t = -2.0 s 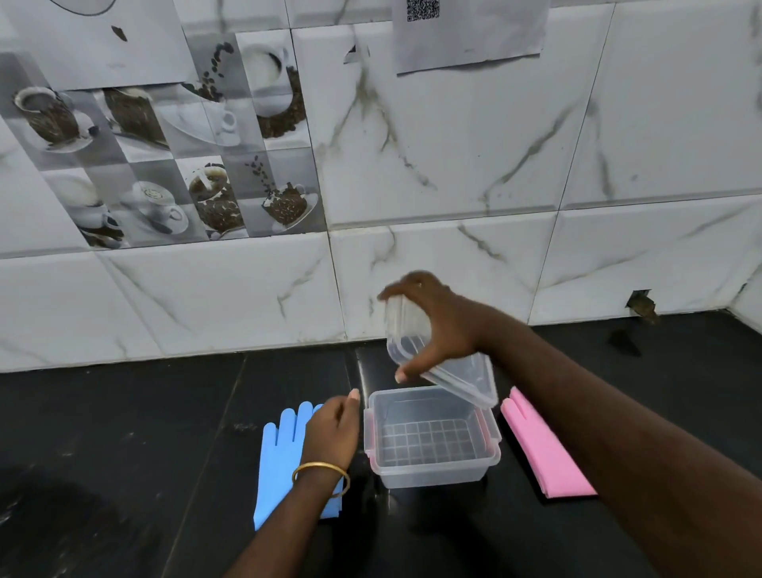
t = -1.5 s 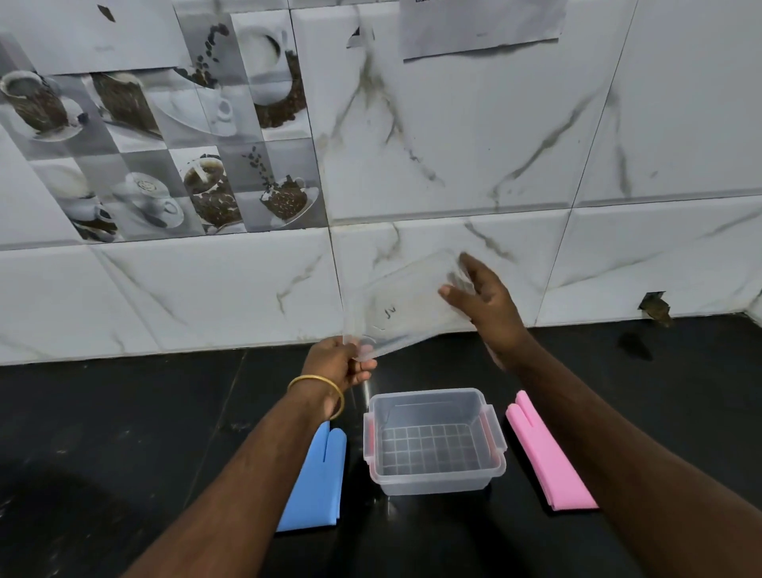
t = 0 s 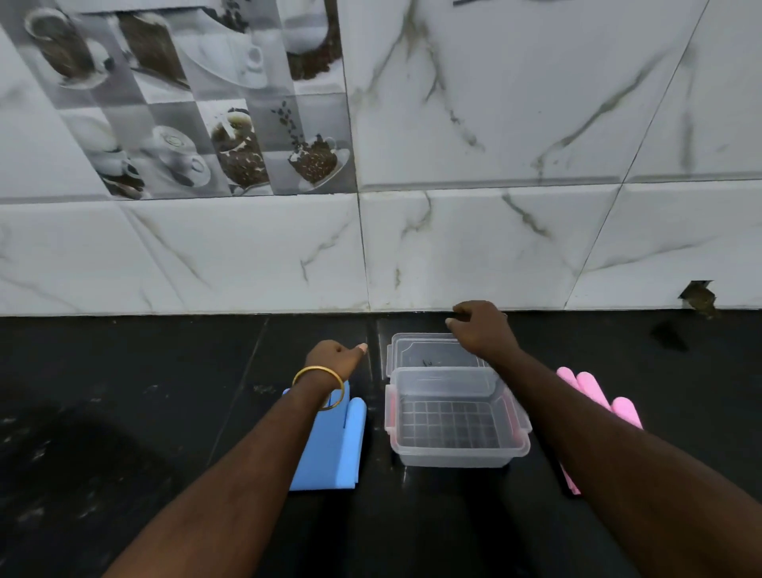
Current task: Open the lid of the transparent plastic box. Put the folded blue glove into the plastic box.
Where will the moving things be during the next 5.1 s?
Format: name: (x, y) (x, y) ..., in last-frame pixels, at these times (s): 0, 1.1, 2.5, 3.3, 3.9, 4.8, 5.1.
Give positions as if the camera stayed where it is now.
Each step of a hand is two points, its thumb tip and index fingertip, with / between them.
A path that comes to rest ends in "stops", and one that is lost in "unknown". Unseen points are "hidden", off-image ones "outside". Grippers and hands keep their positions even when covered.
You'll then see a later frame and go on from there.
blue rubber glove: (331, 443) (236, 429) (475, 394) (457, 408) (455, 417) (471, 425) (466, 423)
left hand: (364, 344)/(348, 369) (300, 393)/(307, 389) (429, 359)/(445, 364) (431, 408)/(444, 402) (442, 413)/(444, 415) (446, 442)/(449, 395) (442, 442)/(449, 391)
right hand: (449, 322)/(452, 318) (290, 466)/(302, 470) (491, 379)/(485, 369) (479, 410)/(467, 397) (470, 417)/(467, 405) (492, 425)/(471, 396) (482, 411)/(465, 389)

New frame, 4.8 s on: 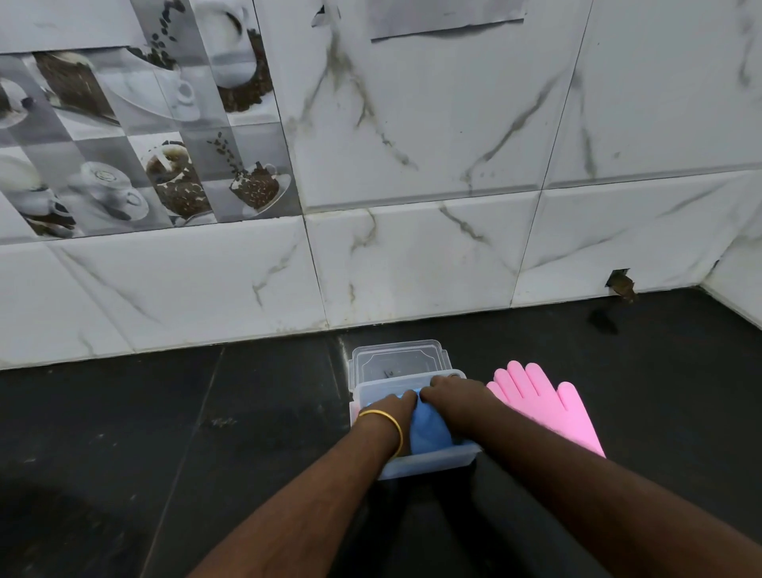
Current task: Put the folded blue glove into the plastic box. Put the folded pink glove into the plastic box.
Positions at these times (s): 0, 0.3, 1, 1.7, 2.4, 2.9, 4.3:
blue rubber glove: (426, 425) (423, 426) (418, 424) (423, 447) stops
pink rubber glove: (548, 410) (548, 410) (548, 410) (548, 410) (547, 418) (562, 418) (394, 320)
left hand: (410, 447)/(409, 401) (406, 447)/(410, 397) (408, 439)/(408, 400) (477, 391)/(464, 375) (560, 446)/(497, 419) (558, 419)/(547, 425) (402, 332)/(448, 325)
right hand: (451, 424)/(430, 399) (441, 412)/(425, 393) (435, 412)/(431, 406) (484, 372)/(470, 371) (566, 441)/(587, 431) (593, 442)/(594, 439) (421, 317)/(414, 317)

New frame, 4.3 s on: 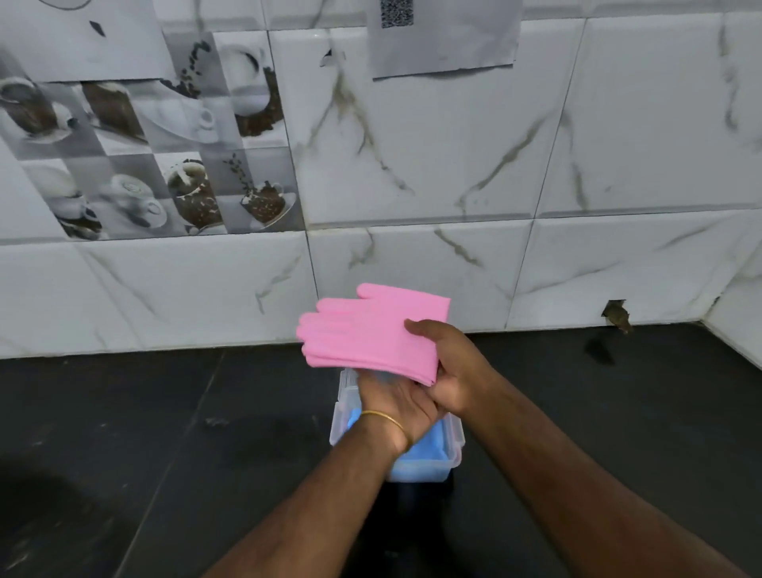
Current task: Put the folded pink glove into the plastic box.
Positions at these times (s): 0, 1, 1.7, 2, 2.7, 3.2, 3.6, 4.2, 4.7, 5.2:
pink rubber glove: (376, 333) (386, 421) (384, 425) (387, 427) (401, 429) (399, 429) (399, 431) (397, 432) (398, 435) (395, 427)
left hand: (385, 345)/(429, 341) (367, 403)/(379, 402) (366, 419)/(349, 438) (362, 378)/(373, 356) (376, 433)/(375, 420) (379, 448)/(381, 429) (377, 452)/(376, 437) (384, 457)/(393, 403) (380, 457)/(393, 408) (373, 366)/(372, 366)
right hand: (401, 331)/(396, 331) (424, 427)/(406, 402) (422, 431)/(406, 420) (423, 431)/(406, 419) (425, 446)/(411, 404) (426, 444)/(413, 413) (424, 439)/(407, 408) (410, 451)/(401, 403) (408, 442)/(398, 408) (414, 366)/(416, 362)

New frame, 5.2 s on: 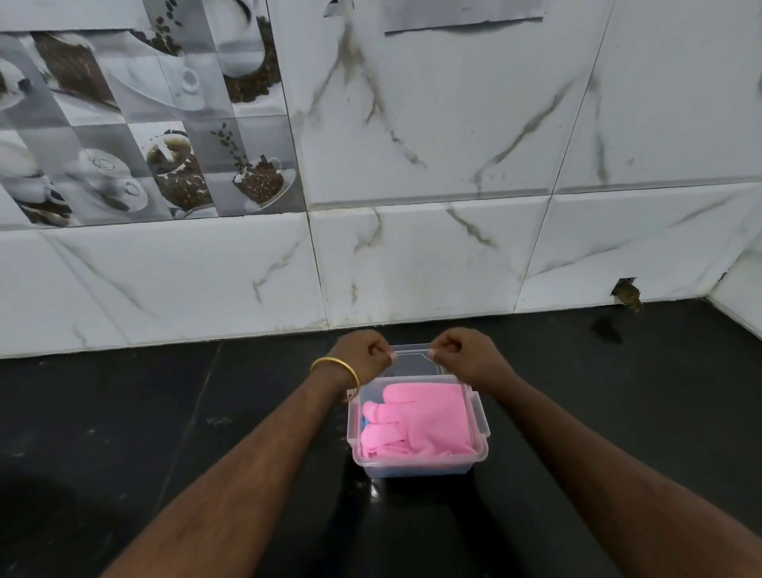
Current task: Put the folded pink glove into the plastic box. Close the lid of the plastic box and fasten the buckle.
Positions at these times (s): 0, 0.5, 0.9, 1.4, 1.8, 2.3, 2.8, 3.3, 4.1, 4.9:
transparent plastic lid: (412, 364) (403, 354) (408, 338) (412, 335) (417, 392) (429, 470) (433, 455) (415, 432) (386, 420) (385, 418)
left hand: (389, 358)/(388, 358) (355, 365)/(352, 389) (363, 347)/(357, 365) (325, 304)/(346, 333) (354, 355)/(340, 348) (365, 432)/(354, 427) (367, 428)/(353, 423) (395, 412)/(365, 362) (388, 411)/(367, 369) (339, 409)/(334, 416)
right hand: (433, 356)/(434, 352) (439, 363)/(454, 370) (443, 349)/(441, 347) (482, 331)/(471, 318) (463, 340)/(483, 336) (476, 408)/(485, 394) (473, 408)/(481, 400) (432, 389)/(434, 363) (393, 403)/(396, 369) (439, 386)/(431, 400)

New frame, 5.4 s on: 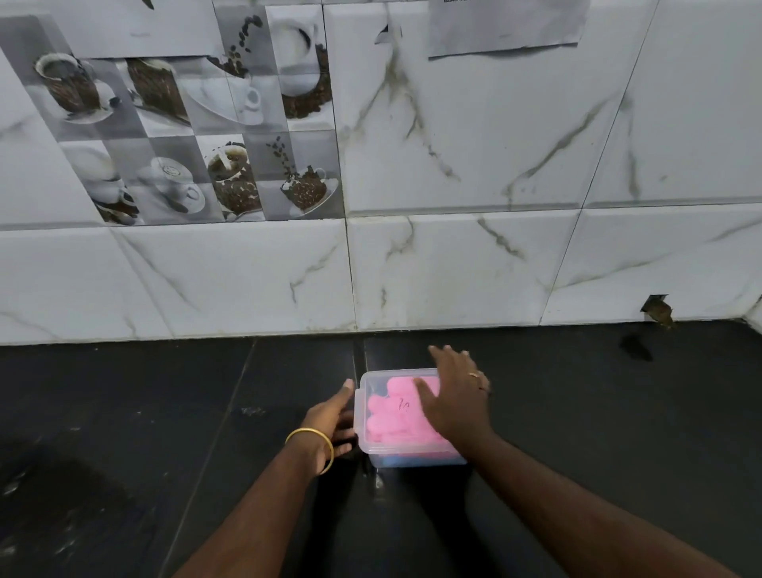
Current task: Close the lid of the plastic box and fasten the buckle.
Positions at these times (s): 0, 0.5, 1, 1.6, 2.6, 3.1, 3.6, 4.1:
left hand: (355, 383)/(360, 407) (350, 408)/(362, 417) (367, 413)/(360, 401) (368, 413)/(358, 402) (365, 412)/(355, 405) (377, 395)/(356, 385) (373, 385)/(374, 376) (373, 397)/(350, 379)
right hand: (421, 377)/(435, 346) (373, 404)/(367, 371) (369, 407)/(366, 371) (374, 407)/(365, 370) (367, 411)/(364, 370) (370, 404)/(363, 371) (367, 406)/(364, 369) (380, 393)/(375, 358)

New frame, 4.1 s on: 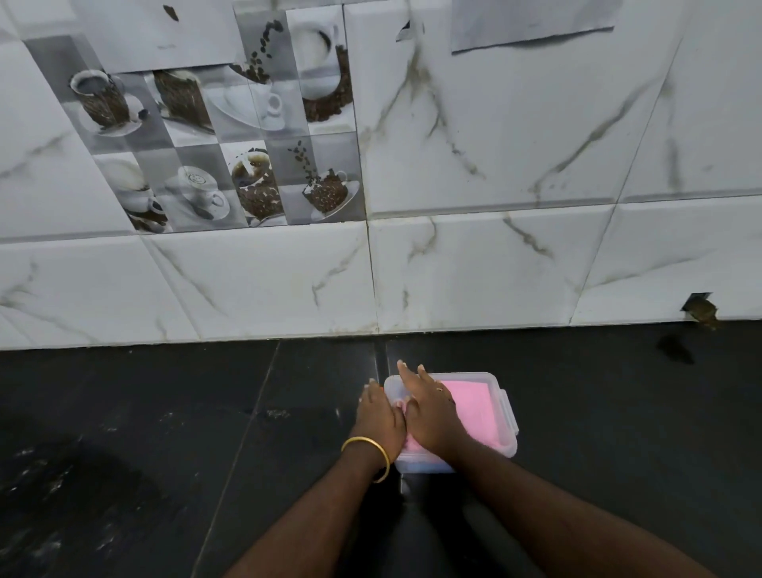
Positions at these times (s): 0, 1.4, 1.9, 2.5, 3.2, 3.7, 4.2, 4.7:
transparent plastic lid: (452, 415) (443, 416) (443, 417) (449, 413) (444, 382) (443, 342) (443, 328) (442, 328)
transparent plastic box with red buckles: (451, 435) (451, 435) (451, 435) (450, 430) (446, 396) (445, 354) (444, 340) (443, 340)
left hand: (399, 401)/(375, 383) (519, 450)/(487, 371) (520, 455)/(485, 372) (428, 456)/(404, 431) (425, 412)/(400, 393) (429, 366)/(404, 347) (426, 352)/(403, 337) (416, 354)/(402, 333)
right hand: (406, 397)/(400, 361) (493, 387)/(490, 397) (490, 387)/(509, 379) (479, 453)/(510, 412) (471, 413)/(497, 386) (467, 366)/(489, 345) (464, 353)/(484, 337) (458, 355)/(496, 319)

